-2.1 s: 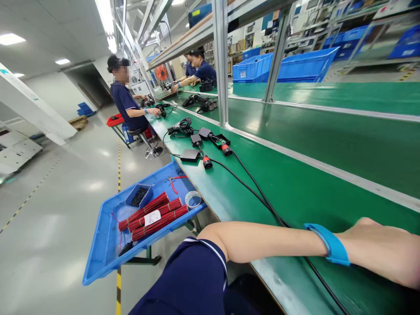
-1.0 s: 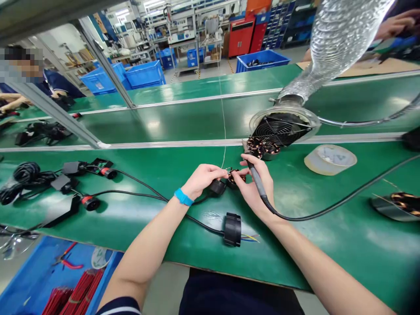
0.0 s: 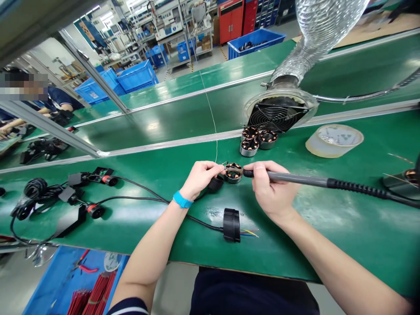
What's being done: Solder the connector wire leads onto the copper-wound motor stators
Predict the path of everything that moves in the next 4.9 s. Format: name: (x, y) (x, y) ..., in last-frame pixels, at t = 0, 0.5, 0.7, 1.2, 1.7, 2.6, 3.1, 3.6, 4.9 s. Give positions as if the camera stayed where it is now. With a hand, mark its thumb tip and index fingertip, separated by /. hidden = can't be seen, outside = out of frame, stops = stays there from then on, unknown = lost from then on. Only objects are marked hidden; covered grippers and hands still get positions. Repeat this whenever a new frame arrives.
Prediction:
grey soldering iron: (285, 178) (292, 170) (289, 171) (292, 170) (294, 170) (250, 175) (257, 173) (250, 172) (260, 176)
copper-wound motor stator: (232, 173) (232, 173) (232, 173) (232, 173) (232, 173) (235, 172) (247, 168) (242, 168) (245, 172)
black connector cap with cable and leads: (215, 184) (215, 183) (215, 184) (215, 183) (215, 183) (208, 180) (205, 174) (205, 174) (206, 178)
thin silver solder wire: (213, 121) (217, 121) (218, 122) (219, 122) (218, 123) (198, 117) hidden hidden (216, 110)
left hand: (227, 166)/(225, 175) (227, 167)/(226, 176) (227, 167)/(226, 176) (226, 167)/(225, 175) (226, 166)/(225, 175) (220, 166)/(219, 175) (207, 152)/(207, 157) unknown
right hand: (256, 163)/(245, 169) (263, 157)/(250, 164) (260, 158)/(247, 165) (262, 157)/(249, 164) (265, 153)/(252, 159) (229, 175)/(230, 152) (235, 176)/(241, 152) (232, 174)/(238, 148) (238, 174)/(244, 152)

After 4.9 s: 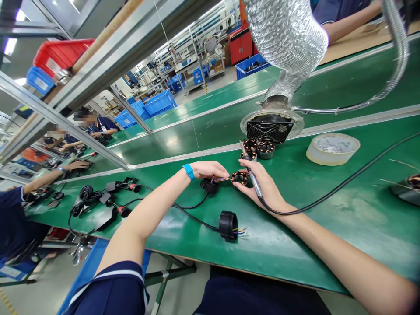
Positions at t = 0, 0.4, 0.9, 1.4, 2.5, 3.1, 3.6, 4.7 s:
left hand: (233, 178)/(225, 181) (226, 183)/(221, 180) (241, 179)/(227, 186) (228, 182)/(222, 186) (222, 177)/(218, 180) stops

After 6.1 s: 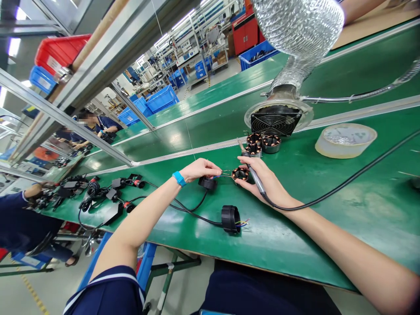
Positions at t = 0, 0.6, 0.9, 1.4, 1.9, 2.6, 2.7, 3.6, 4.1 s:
grey soldering iron: (256, 179) (255, 178) (243, 180) (238, 180) (239, 180) (258, 163) (259, 164) (273, 187) (266, 184)
copper-wound motor stator: (241, 174) (241, 175) (239, 175) (235, 175) (233, 175) (210, 155) stops
black connector cap with cable and leads: (208, 182) (209, 183) (210, 184) (211, 185) (211, 187) (195, 163) stops
black connector cap with cable and leads: (231, 219) (231, 219) (231, 219) (231, 219) (231, 219) (231, 219) (231, 219) (229, 203) (228, 194)
copper-wound motor stator: (254, 149) (254, 149) (254, 149) (254, 149) (254, 149) (251, 151) (250, 151) (252, 179) (243, 183)
thin silver solder wire: (188, 133) (188, 133) (188, 133) (188, 133) (188, 133) hidden hidden (209, 148) (191, 136)
left hand: (222, 176)/(221, 175) (221, 175)/(219, 177) (221, 176)/(220, 177) (222, 176)/(221, 178) (226, 177)/(223, 180) (197, 147)/(197, 151) (187, 145)/(189, 144) (247, 215)/(240, 220) (235, 181)/(232, 192)
right hand: (237, 178)/(237, 158) (236, 178)/(236, 159) (231, 176)/(224, 162) (228, 175)/(218, 163) (229, 174)/(219, 164) (249, 157)/(244, 146) (250, 157)/(245, 145) (256, 183)/(251, 165) (240, 182)/(240, 163)

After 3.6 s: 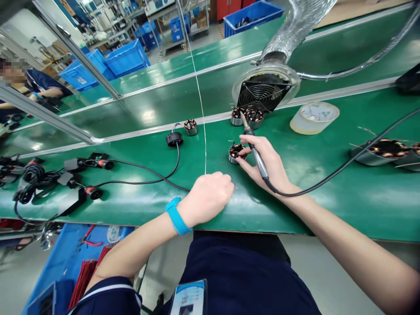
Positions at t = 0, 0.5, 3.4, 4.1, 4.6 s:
grey soldering iron: (258, 159) (255, 157) (246, 160) (248, 158) (249, 155)
black connector cap with cable and leads: (215, 178) (214, 169) (211, 168) (211, 175) (211, 160)
copper-wound motor stator: (236, 154) (229, 157) (224, 156) (230, 155) (229, 156)
thin silver solder wire: (201, 109) (179, 86) (167, 115) (191, 93) (190, 89)
left hand: (232, 188)/(224, 194) (224, 155)/(218, 167) (218, 151)/(221, 157) (221, 161)/(220, 167) (217, 149)/(216, 157)
right hand: (241, 157)/(238, 139) (227, 156)/(230, 135) (217, 154)/(232, 139) (221, 156)/(222, 141) (225, 147)/(226, 136)

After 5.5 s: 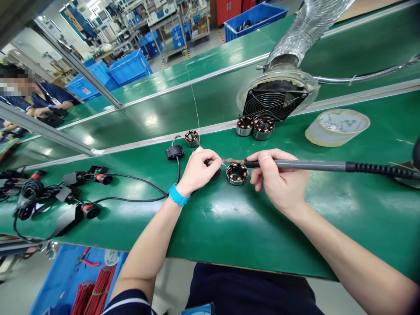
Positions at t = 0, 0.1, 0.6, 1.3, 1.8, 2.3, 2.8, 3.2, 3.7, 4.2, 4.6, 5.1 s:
grey soldering iron: (295, 164) (296, 164) (303, 162) (304, 163) (299, 164) (252, 170) (255, 179) (248, 183) (309, 163) (303, 164) (313, 159) (309, 166)
black connector cap with cable and leads: (214, 171) (214, 171) (214, 171) (214, 172) (214, 172) (213, 172) (214, 181) stops
thin silver solder wire: (196, 105) (195, 106) (195, 106) (195, 107) (194, 108) (195, 108) (189, 111) (191, 113) stops
left hand: (220, 160)/(218, 169) (220, 160)/(218, 169) (221, 160)/(219, 169) (221, 159)/(219, 169) (221, 159)/(219, 169) (225, 164)/(223, 174) stops
right hand: (258, 151)/(249, 162) (259, 149)/(249, 161) (267, 145)/(254, 157) (267, 146)/(255, 157) (262, 148)/(250, 156) (232, 163)/(224, 146) (235, 166)/(224, 155) (233, 168)/(219, 160) (266, 151)/(255, 158) (262, 153)/(252, 164) (271, 148)/(259, 158) (267, 149)/(255, 153)

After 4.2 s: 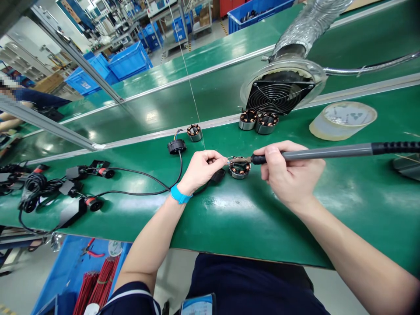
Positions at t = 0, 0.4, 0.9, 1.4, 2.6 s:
grey soldering iron: (308, 154) (319, 149) (314, 156) (272, 165) (257, 174)
left hand: (229, 159)/(225, 166) (229, 160)/(226, 166) (229, 159)/(226, 166) (229, 159)/(226, 167) (235, 167)/(228, 171)
right hand: (267, 143)/(256, 156) (276, 138)/(263, 149) (272, 139)/(259, 145) (247, 152)/(241, 134) (239, 164)/(230, 146)

